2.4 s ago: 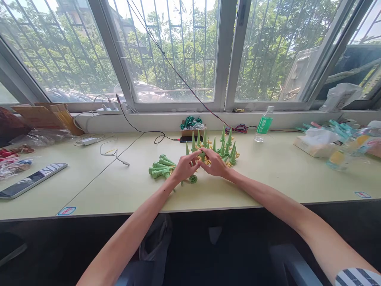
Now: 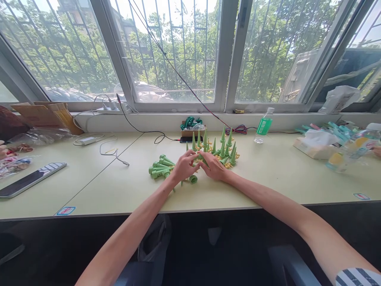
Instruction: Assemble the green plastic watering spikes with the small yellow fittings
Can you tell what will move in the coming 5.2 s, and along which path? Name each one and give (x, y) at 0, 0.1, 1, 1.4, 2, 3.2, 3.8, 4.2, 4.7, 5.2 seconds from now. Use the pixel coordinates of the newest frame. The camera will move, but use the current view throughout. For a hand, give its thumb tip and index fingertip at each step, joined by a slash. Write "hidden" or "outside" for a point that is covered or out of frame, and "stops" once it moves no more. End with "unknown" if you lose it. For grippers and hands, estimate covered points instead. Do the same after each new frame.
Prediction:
right hand: (200, 163)/(196, 152) (200, 163)/(196, 152) (201, 162)/(196, 151) (199, 164)/(199, 147) (198, 163)/(203, 147) (197, 165)/(199, 158) (197, 164)/(200, 158) (198, 163)/(200, 156) (199, 160)/(212, 136) (198, 166)/(200, 147)

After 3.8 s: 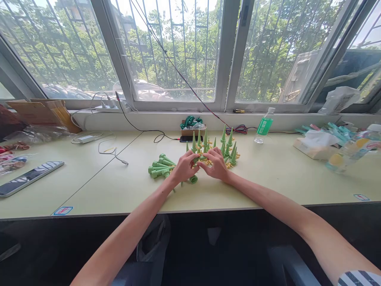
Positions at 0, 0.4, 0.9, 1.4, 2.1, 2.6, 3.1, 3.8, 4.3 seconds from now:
right hand: (197, 164)/(200, 158) (198, 163)/(200, 156) (199, 159)/(212, 136) (198, 165)/(200, 147) (197, 166)/(198, 162) (196, 166)/(199, 163) (202, 155)/(201, 158) (204, 155)/(208, 162) (203, 156)/(203, 156)

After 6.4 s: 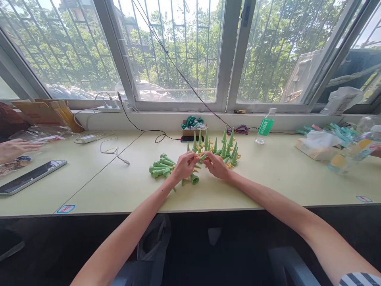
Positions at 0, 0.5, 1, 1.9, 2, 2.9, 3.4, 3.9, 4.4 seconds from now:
left hand: (199, 158)/(197, 163) (199, 160)/(202, 160) (201, 161)/(203, 159) (202, 163)/(207, 160) (202, 163)/(207, 160) (206, 166)/(208, 159) (200, 159)/(201, 161) (201, 161)/(200, 162) (200, 160)/(200, 157)
right hand: (203, 161)/(201, 158) (202, 161)/(201, 154) (203, 159)/(205, 148) (205, 155)/(204, 144) (205, 156)/(204, 144) (204, 157)/(202, 146) (204, 160)/(201, 150) (206, 159)/(201, 149) (207, 159)/(204, 161)

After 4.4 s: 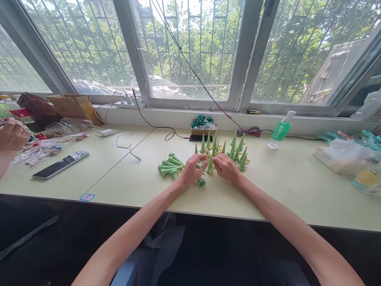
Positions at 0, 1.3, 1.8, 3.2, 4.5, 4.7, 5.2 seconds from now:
small yellow fitting: hidden hidden (214, 161) (213, 163) (211, 166) stops
left hand: (208, 162)/(208, 159) (212, 165)/(206, 167) (211, 163)/(205, 168) (208, 163)/(203, 167) stops
right hand: (215, 162)/(212, 163) (215, 163)/(214, 166) (220, 162)/(214, 161) (219, 163)/(216, 166) (214, 168)/(210, 169) stops

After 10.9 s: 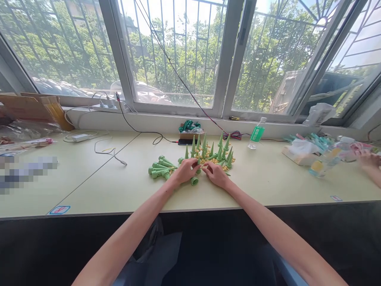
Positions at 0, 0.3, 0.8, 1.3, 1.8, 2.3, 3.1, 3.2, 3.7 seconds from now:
left hand: (200, 165)/(196, 169) (200, 165)/(197, 169) (200, 165)/(196, 169) (200, 165)/(197, 169) (200, 169)/(197, 169) (200, 169)/(200, 169) (202, 169)/(203, 169) stops

